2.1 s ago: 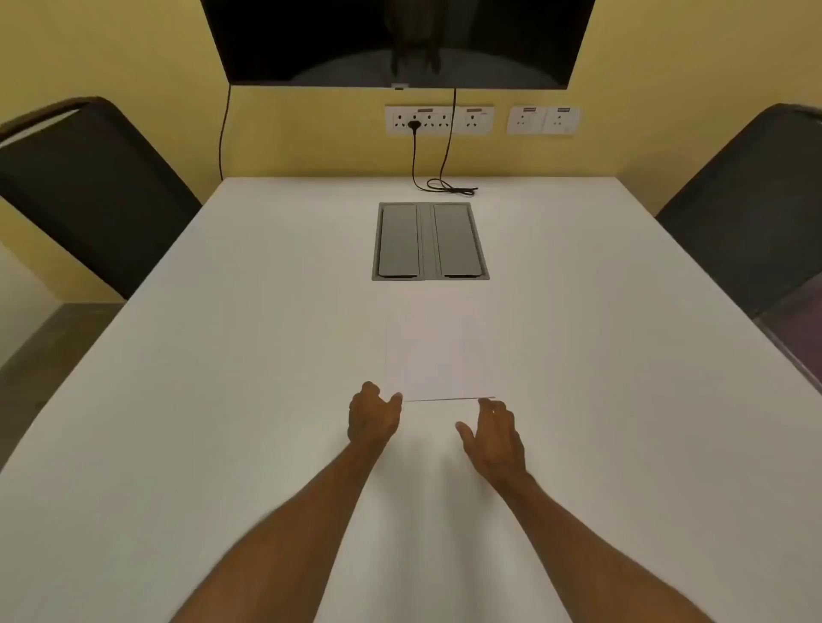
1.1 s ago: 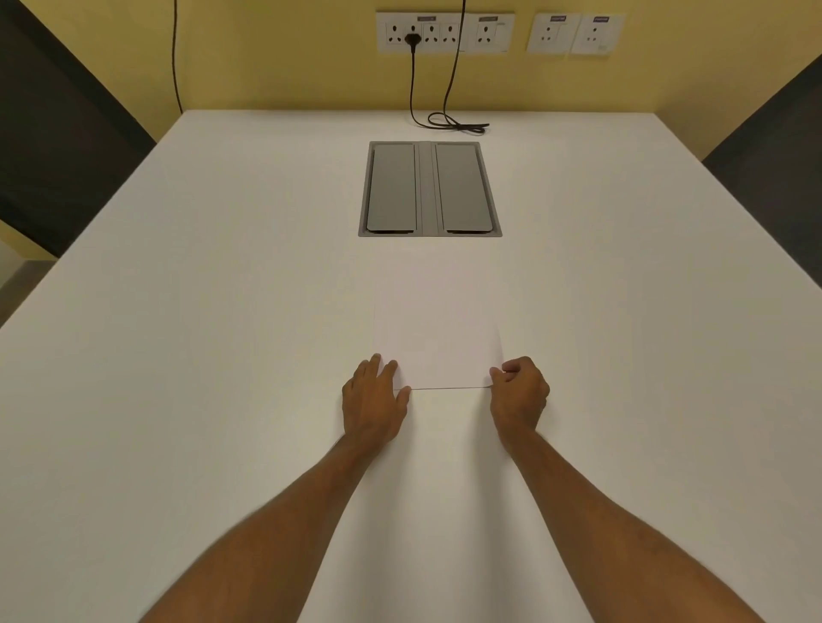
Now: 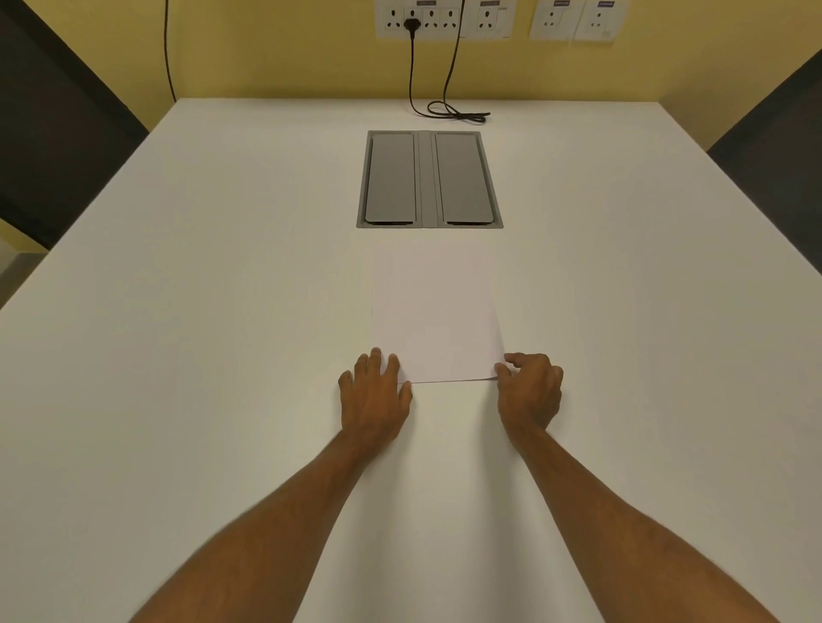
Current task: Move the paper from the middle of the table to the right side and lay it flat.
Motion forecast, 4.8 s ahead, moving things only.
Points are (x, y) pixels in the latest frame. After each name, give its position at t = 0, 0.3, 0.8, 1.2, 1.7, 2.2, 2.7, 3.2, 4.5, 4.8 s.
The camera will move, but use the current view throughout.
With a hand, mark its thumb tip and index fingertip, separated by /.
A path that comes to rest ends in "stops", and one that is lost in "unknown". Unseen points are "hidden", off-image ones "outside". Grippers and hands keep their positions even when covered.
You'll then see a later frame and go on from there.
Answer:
white paper sheet: (437, 312) (437, 311) (446, 305) (427, 322) (482, 418) outside hidden hidden outside outside
left hand: (403, 380)/(390, 354) (402, 380)/(390, 355) (398, 367)/(387, 340) (370, 362)/(363, 365) (381, 512)/(382, 474) outside unknown
right hand: (505, 366)/(509, 359) (499, 363)/(502, 362) (501, 365)/(507, 357) (520, 402)/(522, 392) (589, 484)/(579, 472) outside unknown

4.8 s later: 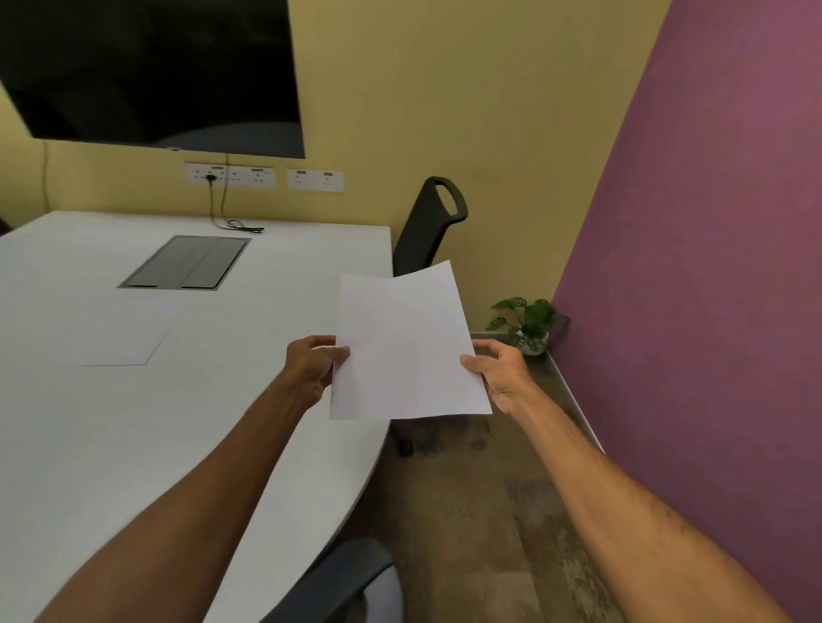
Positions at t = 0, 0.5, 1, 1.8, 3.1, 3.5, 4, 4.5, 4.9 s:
white paper sheet: (405, 344) (410, 306) (365, 265) (323, 242) (347, 266) (344, 267) stops
left hand: (351, 355)/(345, 345) (367, 329)/(355, 322) (334, 292)/(324, 287) (312, 275)/(301, 274) (350, 287)/(341, 289) (350, 289)/(340, 290) (348, 290)/(329, 292) stops
right hand: (460, 358)/(467, 347) (451, 309)/(453, 299) (396, 265)/(394, 256) (343, 236)/(336, 231) (360, 261)/(345, 261) (356, 262)/(343, 262) (355, 264)/(342, 263) (352, 265)/(337, 265) (351, 266)/(335, 266)

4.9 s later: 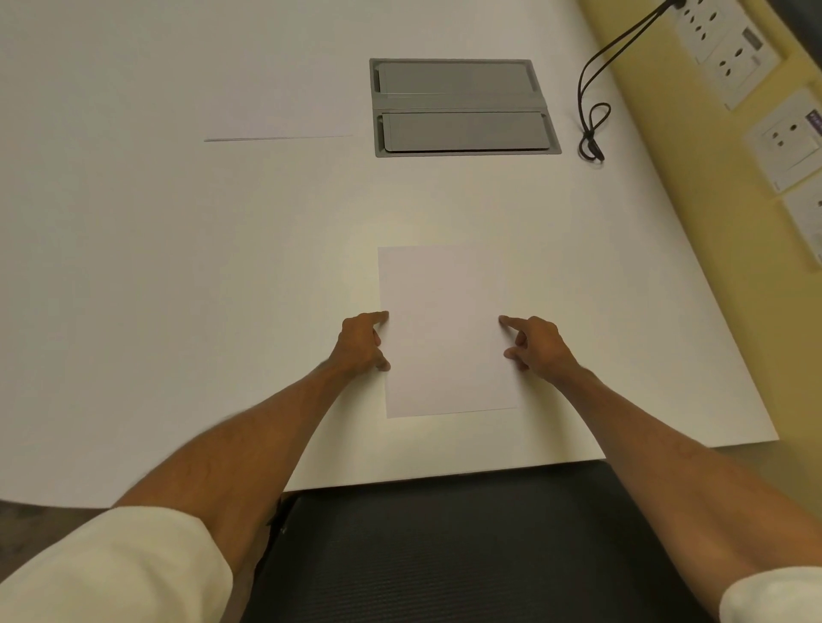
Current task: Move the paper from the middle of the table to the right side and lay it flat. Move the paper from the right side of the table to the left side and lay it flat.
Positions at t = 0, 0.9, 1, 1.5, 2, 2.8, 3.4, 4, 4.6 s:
left hand: (386, 373)/(381, 316) (389, 372)/(381, 316) (387, 373)/(380, 319) (390, 369)/(383, 315) (354, 296)/(339, 257) outside unknown
right hand: (511, 354)/(504, 319) (513, 353)/(503, 320) (514, 353)/(503, 320) (512, 352)/(503, 316) (428, 277)/(458, 241) outside outside outside outside

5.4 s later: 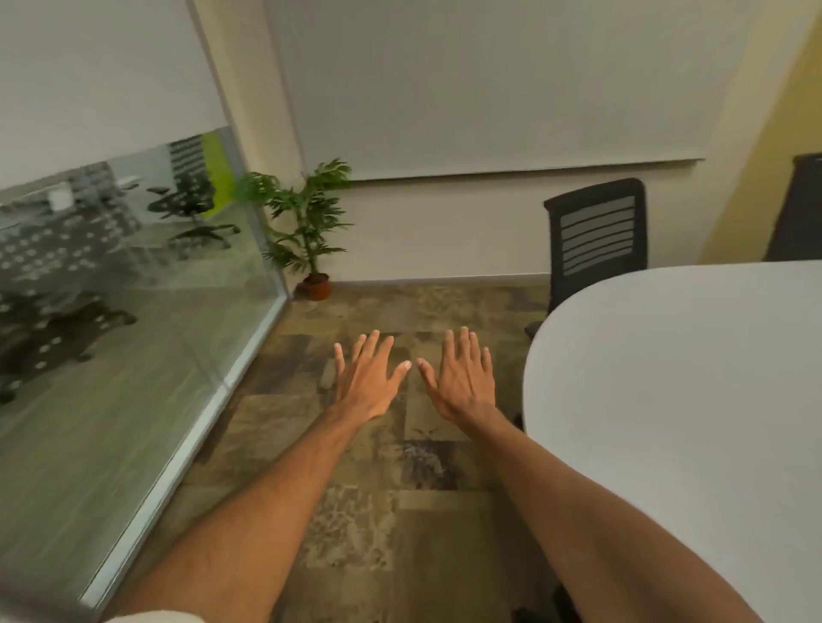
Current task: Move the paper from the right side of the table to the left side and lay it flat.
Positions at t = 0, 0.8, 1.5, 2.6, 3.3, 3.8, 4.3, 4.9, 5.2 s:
left hand: (406, 360)/(388, 335) (556, 324)/(559, 309) (692, 331)/(702, 324) outside outside outside outside outside outside
right hand: (422, 357)/(452, 329) (571, 331)/(611, 336) (714, 341)/(761, 360) outside outside outside outside outside outside

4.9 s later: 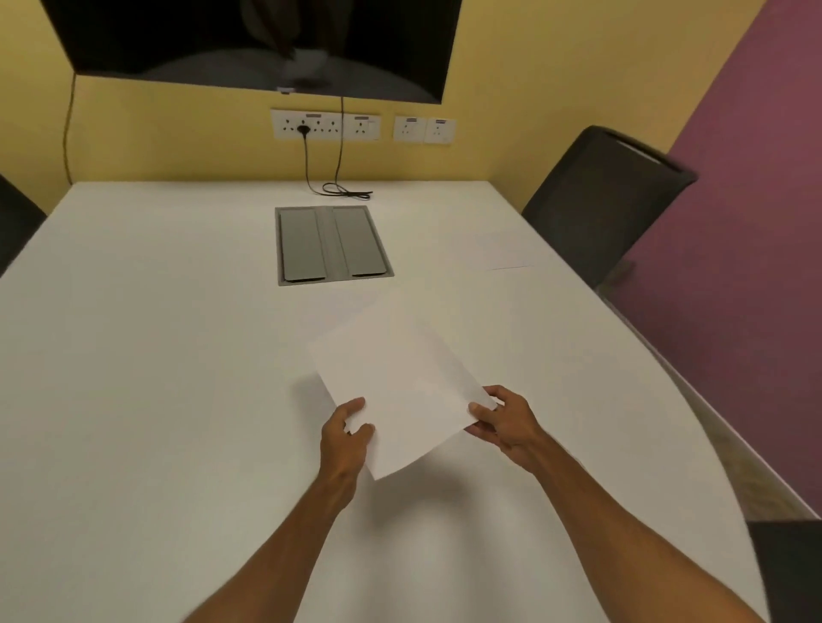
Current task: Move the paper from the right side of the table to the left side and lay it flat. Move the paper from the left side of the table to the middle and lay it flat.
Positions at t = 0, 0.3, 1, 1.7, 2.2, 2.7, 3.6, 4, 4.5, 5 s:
white paper sheet: (398, 383) (462, 428) (556, 505) (565, 507) (573, 520) (564, 519) (563, 522) (565, 495) stops
left hand: (373, 433)/(371, 404) (455, 495)/(454, 458) (600, 582)/(560, 535) (616, 578)/(567, 531) (625, 585)/(552, 532) (622, 588)/(547, 528) (619, 591)/(550, 530) (600, 574)/(545, 524) (438, 479)/(419, 439) (341, 408)/(329, 386)
right hand: (474, 413)/(477, 403) (562, 454)/(559, 442) (658, 510)/(648, 501) (666, 512)/(655, 501) unknown

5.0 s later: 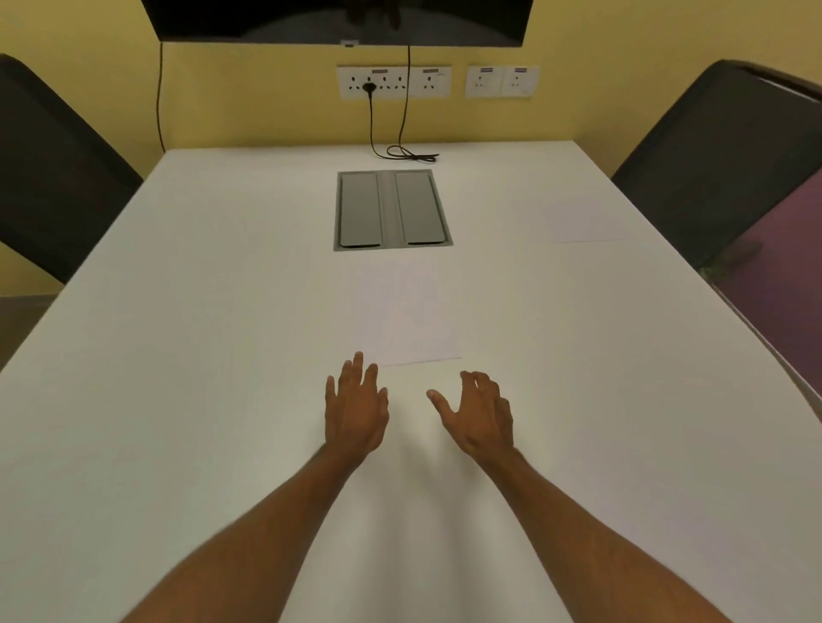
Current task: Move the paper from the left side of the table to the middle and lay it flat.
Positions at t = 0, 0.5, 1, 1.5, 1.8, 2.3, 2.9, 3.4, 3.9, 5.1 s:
white paper sheet: (407, 311) (407, 311) (407, 311) (402, 311) (404, 313) (389, 294) (329, 334) (224, 452) (144, 487) (149, 531)
left hand: (380, 383)/(371, 357) (372, 367)/(366, 344) (377, 376)/(366, 350) (376, 377)/(365, 350) (375, 377)/(364, 351) (322, 343)/(311, 345) (253, 376)/(254, 354) (85, 465)/(96, 424) outside/(18, 442) (46, 506)/(91, 478)
right hand: (433, 387)/(463, 371) (428, 357)/(466, 345) (422, 357)/(457, 349) (427, 332)/(452, 329) (446, 338)/(453, 335) (440, 332)/(448, 327) (395, 407)/(402, 378) (290, 477)/(307, 472) (157, 575)/(182, 564) outside/(124, 605)

